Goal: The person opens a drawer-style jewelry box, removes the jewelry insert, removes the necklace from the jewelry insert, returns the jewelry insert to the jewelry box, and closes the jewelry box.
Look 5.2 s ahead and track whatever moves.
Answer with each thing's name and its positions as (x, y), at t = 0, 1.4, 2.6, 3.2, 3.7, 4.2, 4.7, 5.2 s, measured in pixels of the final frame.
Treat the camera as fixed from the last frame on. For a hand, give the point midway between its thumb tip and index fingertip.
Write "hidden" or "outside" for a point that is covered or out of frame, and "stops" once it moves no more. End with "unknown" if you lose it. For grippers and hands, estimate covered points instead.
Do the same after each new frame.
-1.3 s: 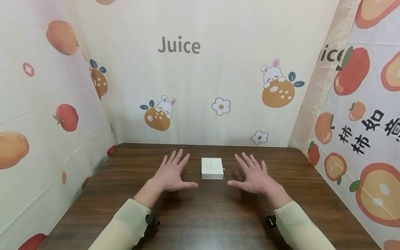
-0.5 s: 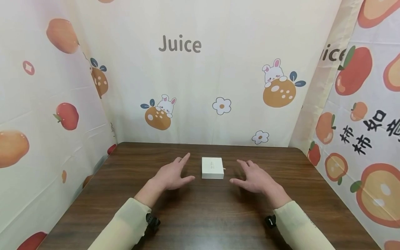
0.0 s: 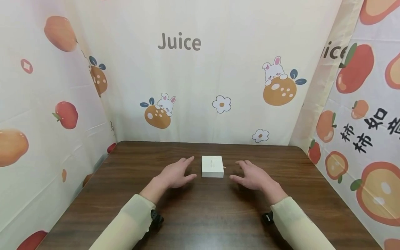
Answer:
left hand: (195, 168) (209, 170) stops
right hand: (234, 171) (224, 170) (226, 170) (226, 169) (227, 170) stops

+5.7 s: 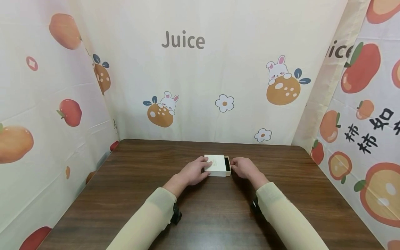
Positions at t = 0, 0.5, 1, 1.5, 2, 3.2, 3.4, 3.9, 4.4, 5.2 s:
right hand: (233, 168) (233, 168) (234, 169) (235, 169) (237, 169) (241, 169) (242, 169) (243, 169) (244, 170) (245, 164)

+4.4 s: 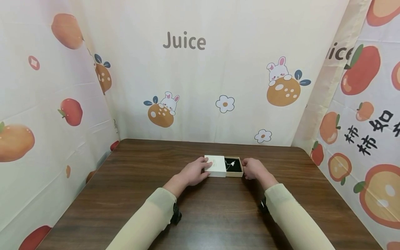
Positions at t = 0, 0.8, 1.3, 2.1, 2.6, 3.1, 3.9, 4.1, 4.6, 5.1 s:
black square jewelry insert: (233, 165) (233, 165) (232, 165) (232, 164) (233, 163) (233, 162) (236, 146) (235, 143) (228, 140) (221, 142)
silver pendant necklace: (233, 164) (233, 164) (233, 164) (232, 163) (232, 160) (233, 159) (237, 144) (236, 141) (228, 140) (222, 140)
right hand: (244, 170) (245, 164) (238, 165) (239, 162) (240, 159) (241, 163) (244, 147) (244, 144) (236, 142) (230, 143)

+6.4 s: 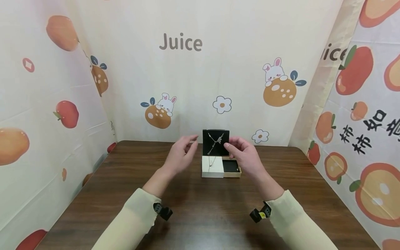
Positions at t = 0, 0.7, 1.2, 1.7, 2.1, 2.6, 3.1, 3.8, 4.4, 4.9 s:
silver pendant necklace: (217, 141) (217, 141) (216, 141) (219, 141) (219, 142) (216, 133) (209, 124) (191, 103) (179, 99) (178, 107)
left hand: (198, 141) (209, 145) (217, 143) (218, 146) (217, 144) (214, 132) (208, 123) (187, 101) (175, 93) (175, 101)

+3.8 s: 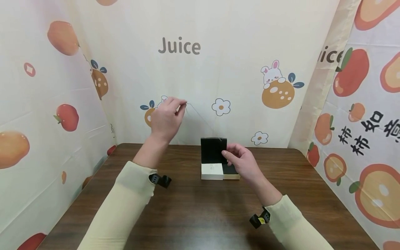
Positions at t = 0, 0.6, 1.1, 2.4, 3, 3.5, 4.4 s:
silver pendant necklace: (189, 106) (177, 101) (176, 109) (169, 128) (165, 139) (160, 157) (159, 168)
left hand: (186, 103) (173, 96) (174, 103) (165, 127) (162, 138) (161, 152) (160, 167)

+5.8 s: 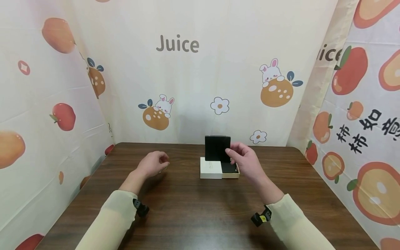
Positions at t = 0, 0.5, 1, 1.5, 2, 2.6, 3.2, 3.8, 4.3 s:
black square jewelry insert: (217, 149) (217, 148) (217, 150) (219, 149) (222, 148) (228, 149) (231, 153) (233, 162) (231, 164)
left hand: (167, 163) (184, 163) (203, 170) (206, 173) stops
right hand: (227, 150) (227, 150) (227, 151) (229, 151) (232, 150) (237, 149) (240, 152) (241, 161) (240, 165)

